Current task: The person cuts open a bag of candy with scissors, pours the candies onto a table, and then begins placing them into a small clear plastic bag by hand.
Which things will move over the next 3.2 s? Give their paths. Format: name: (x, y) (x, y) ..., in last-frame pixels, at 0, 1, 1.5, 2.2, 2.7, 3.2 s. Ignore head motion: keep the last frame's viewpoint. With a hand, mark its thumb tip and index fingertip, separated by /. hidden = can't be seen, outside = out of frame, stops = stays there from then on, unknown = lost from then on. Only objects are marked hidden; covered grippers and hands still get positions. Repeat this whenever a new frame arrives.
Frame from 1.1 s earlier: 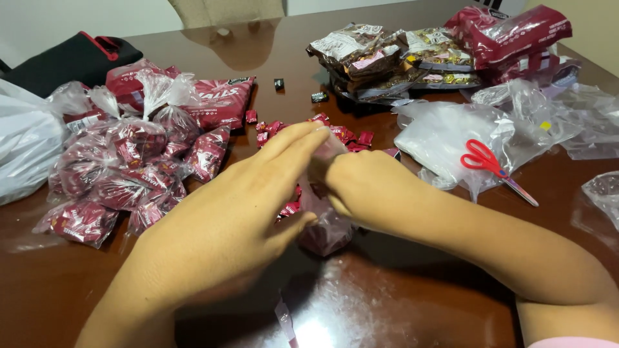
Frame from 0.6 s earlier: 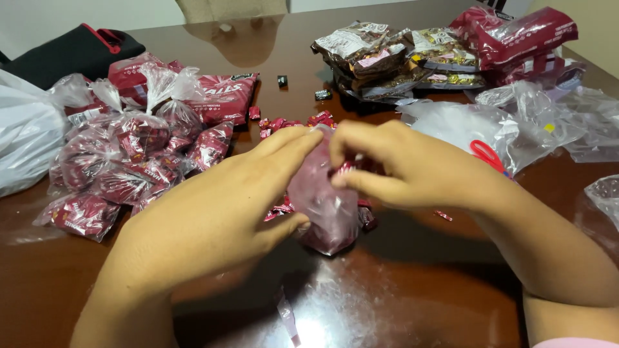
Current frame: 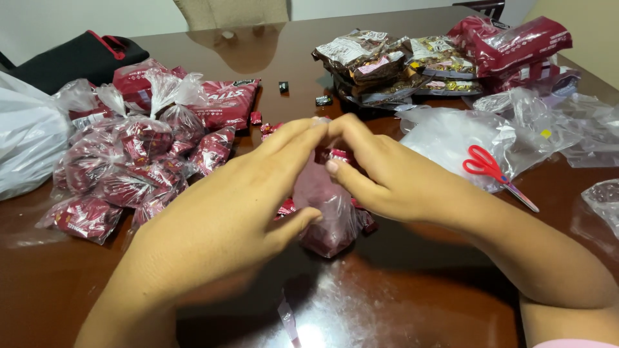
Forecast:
small clear plastic bag of red candies: (324, 201) (325, 197) (331, 191) (317, 155) (329, 202) (402, 116)
left hand: (312, 217)/(327, 127) (297, 207)/(301, 132) (305, 160)/(317, 160) (399, 206)/(435, 189) (354, 202)/(361, 115) (401, 167)/(390, 85)
right hand: (331, 167)/(325, 151) (334, 177)/(316, 159) (329, 183)/(341, 100) (321, 158)/(319, 147) (354, 119)/(353, 136) (477, 26)/(444, 69)

